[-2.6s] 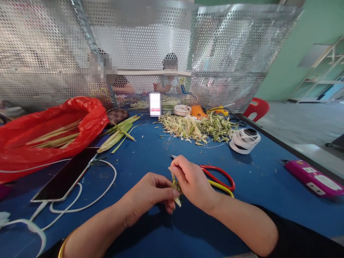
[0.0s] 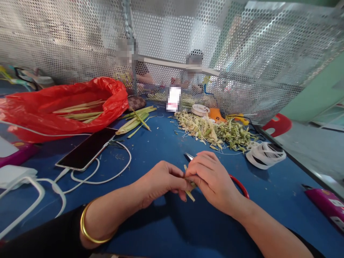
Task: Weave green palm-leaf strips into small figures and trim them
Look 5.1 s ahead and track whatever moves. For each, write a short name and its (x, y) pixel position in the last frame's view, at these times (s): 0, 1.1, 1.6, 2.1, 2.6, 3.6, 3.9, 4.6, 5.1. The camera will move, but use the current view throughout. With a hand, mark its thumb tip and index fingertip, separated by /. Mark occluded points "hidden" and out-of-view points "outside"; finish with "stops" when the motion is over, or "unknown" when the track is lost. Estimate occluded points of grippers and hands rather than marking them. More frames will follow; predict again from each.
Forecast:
small woven palm-leaf figure: (189, 186) (181, 163) (186, 167) (186, 168) (184, 168) (186, 172) (185, 170) (181, 163) (186, 167)
left hand: (193, 187)/(193, 192) (181, 154)/(187, 167) (187, 161)/(193, 170) (186, 159)/(194, 176) (185, 163)/(189, 175) (188, 174)/(190, 174) (189, 170)/(190, 172) (188, 169)/(193, 170) (187, 166)/(190, 169)
right hand: (191, 172)/(188, 180) (194, 167)/(187, 169) (192, 170)/(182, 158) (187, 172)/(183, 163) (187, 175)/(183, 168) (188, 177)/(180, 169) (188, 174)/(181, 169) (189, 180)/(180, 177) (191, 172)/(189, 154)

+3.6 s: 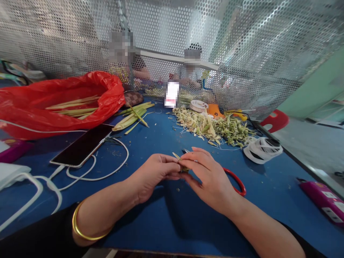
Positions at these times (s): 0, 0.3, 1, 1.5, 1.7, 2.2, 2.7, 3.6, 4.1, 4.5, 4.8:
small woven palm-leaf figure: (183, 168) (183, 166) (179, 159) (184, 163) (185, 163) (185, 165) (187, 164) (187, 163) (187, 164) (184, 160) (185, 166)
left hand: (186, 169)/(187, 170) (186, 166)/(188, 167) (185, 164)/(191, 166) (185, 162)/(188, 164) (186, 164)/(187, 168) (185, 172)/(190, 169) (186, 166)/(184, 160) (188, 172)/(191, 173) (188, 161)/(192, 162) (185, 158)/(187, 159) (190, 168)/(186, 171)
right hand: (185, 172)/(178, 165) (186, 169)/(178, 165) (187, 175)/(178, 172) (189, 168)/(186, 150) (184, 170)/(180, 149) (186, 169)/(179, 158) (187, 166)/(181, 158) (189, 166)/(186, 150) (187, 166)/(182, 151) (192, 158)/(183, 155) (191, 160)/(186, 164)

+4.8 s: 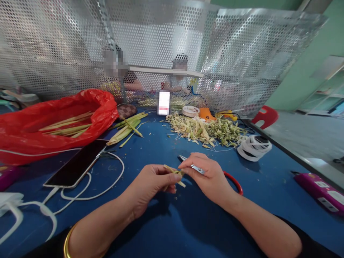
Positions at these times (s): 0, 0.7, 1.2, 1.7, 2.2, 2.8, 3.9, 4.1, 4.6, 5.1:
small woven palm-leaf figure: (179, 174) (186, 187) (167, 154) (172, 159) (172, 162) (179, 179) (186, 191) (183, 182) (172, 166) (173, 167)
left hand: (183, 176)/(181, 179) (190, 195)/(186, 203) (170, 158)/(174, 153) (177, 162)/(182, 160) (177, 164)/(180, 156) (186, 178)/(191, 183) (193, 194)/(181, 208) (191, 185)/(186, 195) (179, 167)/(178, 172) (178, 167)/(176, 174)
right hand: (184, 167)/(180, 172) (179, 172)/(180, 178) (185, 163)/(185, 172) (172, 175)/(177, 187) (168, 180)/(172, 194) (181, 166)/(187, 174) (181, 170)/(184, 177) (185, 163)/(184, 167) (179, 170)/(184, 177) (185, 174)/(194, 186)

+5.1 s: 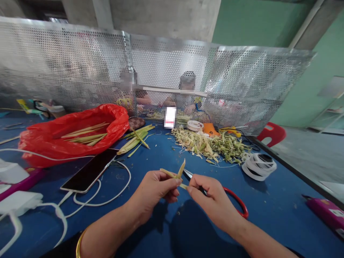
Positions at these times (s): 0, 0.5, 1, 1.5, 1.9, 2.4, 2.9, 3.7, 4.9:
small woven palm-leaf figure: (178, 179) (180, 176) (180, 184) (182, 186) (185, 185) (183, 191) (186, 197) (187, 200) (174, 175)
left hand: (183, 179)/(181, 186) (185, 184)/(189, 179) (185, 186)/(187, 183) (187, 187)/(182, 183) (188, 180)/(188, 190) (190, 193)/(186, 200) (190, 196)/(184, 210) (193, 196)/(185, 209) (175, 171)/(178, 177)
right hand: (189, 187)/(198, 200) (181, 196)/(174, 194) (181, 214)/(175, 211) (193, 172)/(190, 177) (187, 176)/(188, 182) (187, 181)/(184, 174) (186, 181)/(188, 188) (188, 180)/(188, 187) (190, 178)/(187, 186)

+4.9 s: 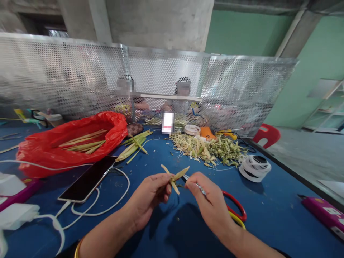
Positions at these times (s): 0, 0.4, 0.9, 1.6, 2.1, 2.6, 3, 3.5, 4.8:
small woven palm-leaf figure: (173, 179) (175, 185) (176, 185) (175, 181) (176, 186) (177, 182) (174, 184) (176, 186) (180, 180)
left hand: (174, 175)/(176, 181) (176, 175)/(183, 180) (182, 188)/(183, 187) (177, 182)/(172, 187) (180, 185)/(175, 188) (176, 177)/(185, 181) (176, 178)/(181, 183) (180, 184)/(180, 186) (173, 174)/(184, 176)
right hand: (188, 182)/(186, 190) (180, 189)/(178, 194) (185, 187)/(185, 196) (184, 185)/(184, 193) (181, 189)/(181, 196) (185, 184)/(178, 184) (185, 189)/(180, 176) (186, 186)/(186, 192) (187, 193)/(176, 189)

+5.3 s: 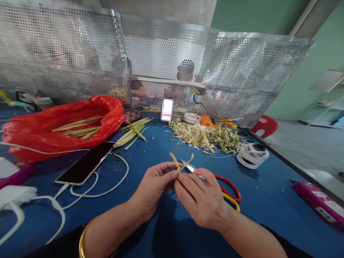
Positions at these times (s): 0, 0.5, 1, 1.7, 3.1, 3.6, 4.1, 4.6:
small woven palm-leaf figure: (179, 168) (177, 166) (175, 168) (174, 168) (174, 173) (180, 180) (175, 172) (169, 154)
left hand: (184, 172)/(183, 166) (181, 169)/(181, 165) (181, 169)/(182, 166) (178, 169)/(179, 165) (179, 170)/(178, 168) (186, 184)/(189, 186) (180, 168)/(180, 170) (160, 147)/(173, 151)
right hand: (182, 191)/(172, 184) (180, 184)/(176, 177) (187, 178)/(180, 177) (183, 182)/(177, 181) (185, 175)/(183, 181) (181, 172)/(181, 178) (183, 171)/(184, 177) (203, 155)/(197, 150)

